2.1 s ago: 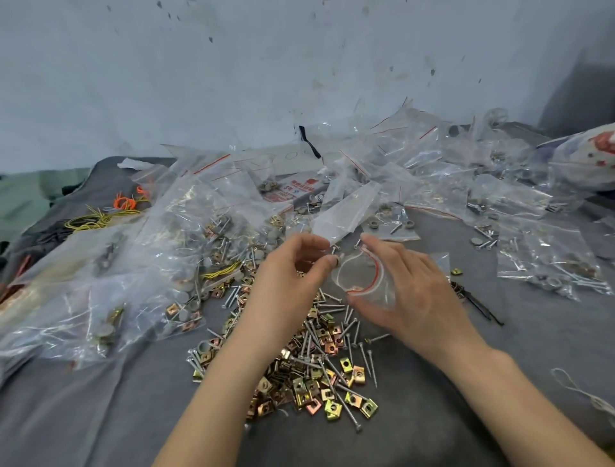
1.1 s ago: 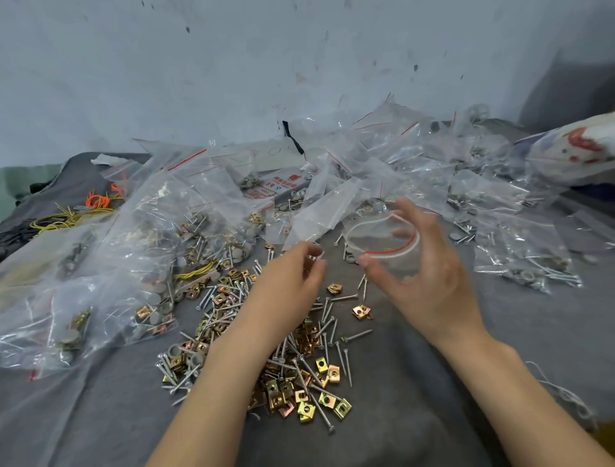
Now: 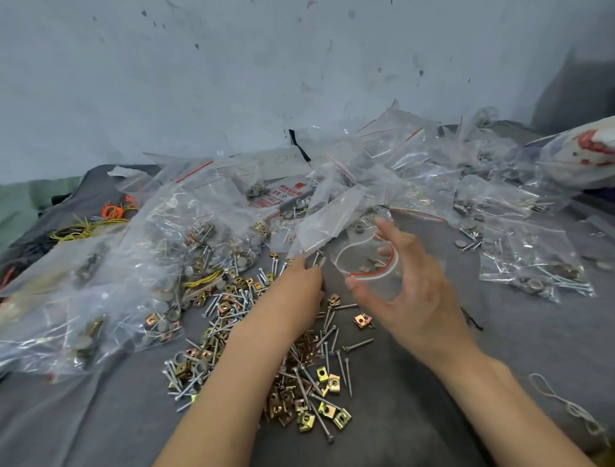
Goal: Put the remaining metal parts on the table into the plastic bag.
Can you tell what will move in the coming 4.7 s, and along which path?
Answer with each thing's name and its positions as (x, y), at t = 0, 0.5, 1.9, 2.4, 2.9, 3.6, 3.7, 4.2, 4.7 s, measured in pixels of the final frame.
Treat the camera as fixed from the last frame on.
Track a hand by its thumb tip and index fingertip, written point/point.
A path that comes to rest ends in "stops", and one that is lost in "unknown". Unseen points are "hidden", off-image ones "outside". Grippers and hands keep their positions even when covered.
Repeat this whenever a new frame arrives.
clear zip bag with red seal: (370, 262) (344, 279) (356, 270) (357, 271) (353, 273) stops
left hand: (318, 288)/(318, 284) (305, 287)/(310, 283) (299, 250)/(301, 242) (296, 295)/(298, 289) (294, 287)/(300, 281) (315, 254)/(324, 250) (326, 259)/(333, 256) (319, 235)/(333, 219) (246, 264)/(249, 256)
right hand: (351, 281)/(379, 221) (328, 299)/(343, 239) (339, 291)/(360, 229) (339, 291)/(362, 231) (337, 294)/(356, 232) stops

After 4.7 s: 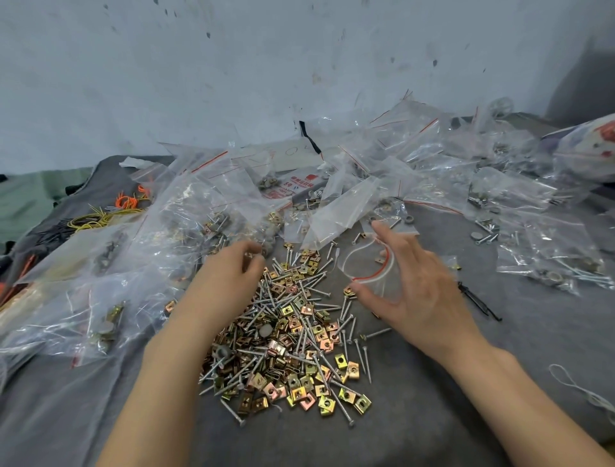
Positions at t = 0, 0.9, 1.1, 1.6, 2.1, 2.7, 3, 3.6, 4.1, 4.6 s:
small silver washer: hidden hidden hidden (281, 251) (300, 252) hidden hidden hidden hidden hidden
left hand: (265, 253)/(266, 246) (276, 312)/(276, 308) (280, 291)/(274, 295) (275, 252)/(289, 254) (296, 253)/(304, 250) (349, 225)/(350, 200) (292, 216)/(295, 198) (278, 261)/(278, 251) (255, 267)/(259, 264) (194, 292)/(218, 277)

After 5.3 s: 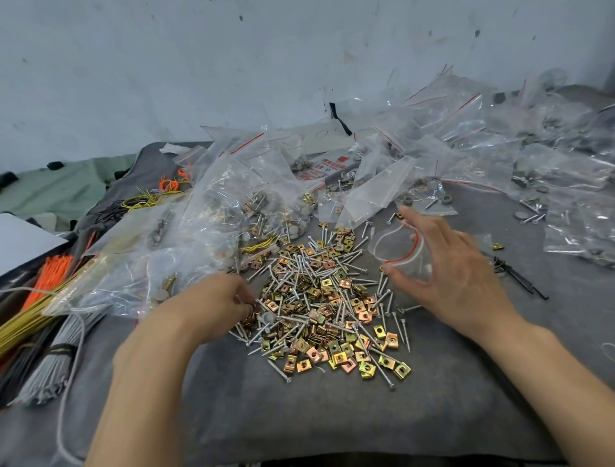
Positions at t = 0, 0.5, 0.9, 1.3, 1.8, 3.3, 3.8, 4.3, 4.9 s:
clear zip bag with red seal: (401, 248) (400, 251) (411, 241) (406, 240) (400, 246) stops
silver screw: hidden hidden hidden hidden hidden (311, 261) (304, 234) (335, 235) (378, 237)
left hand: (249, 303)/(255, 299) (321, 222)/(327, 215) (398, 208)/(397, 187) (309, 221)/(306, 207) (311, 252)/(305, 259) (318, 257)/(319, 257) (298, 233)/(305, 233) (338, 242)/(343, 221) (371, 227)/(382, 227)

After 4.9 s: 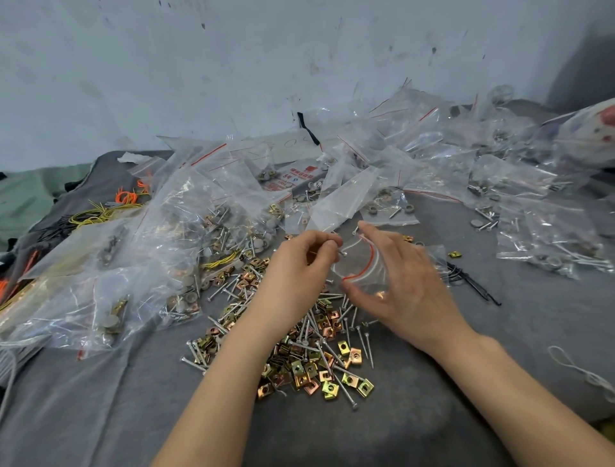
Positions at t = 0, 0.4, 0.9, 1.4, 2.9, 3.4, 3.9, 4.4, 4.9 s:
silver screw: hidden hidden hidden hidden (308, 251) (328, 255) hidden hidden hidden
left hand: (332, 241)/(344, 241) (352, 244)/(365, 240) (354, 272)/(361, 279) (282, 256)/(288, 251) (308, 248)/(312, 257) (357, 243)/(363, 244) (312, 272)/(313, 264) (312, 282)/(317, 268) (299, 251)/(304, 230)

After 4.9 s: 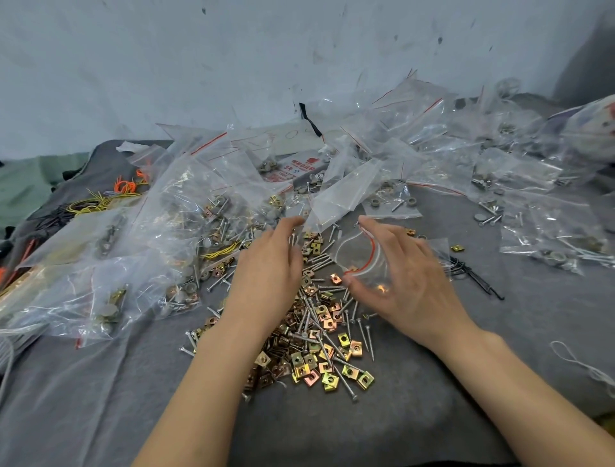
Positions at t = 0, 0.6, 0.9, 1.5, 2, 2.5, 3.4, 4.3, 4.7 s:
left hand: (300, 242)/(305, 221) (293, 228)/(294, 217) (298, 227)/(307, 212) (361, 235)/(364, 223) (301, 241)/(305, 233) (299, 260)/(304, 255) (283, 238)/(292, 235) (282, 228)/(291, 220) (290, 236)/(296, 221)

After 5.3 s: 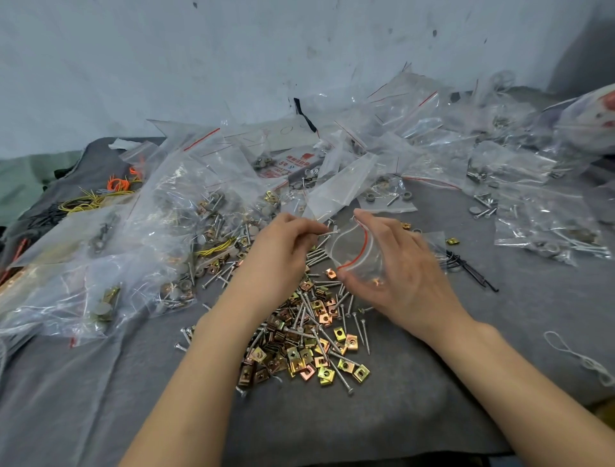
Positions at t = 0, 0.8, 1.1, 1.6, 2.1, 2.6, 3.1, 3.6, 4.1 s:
silver screw: hidden hidden hidden hidden hidden (283, 234) (268, 221) hidden hidden
left hand: (314, 232)/(327, 226) (305, 214)/(308, 195) (277, 255)/(287, 246) (272, 274)/(276, 275) (266, 235)/(285, 228) (282, 236)/(295, 221) (260, 214)/(274, 206) (287, 235)/(292, 206) (352, 233)/(367, 195)

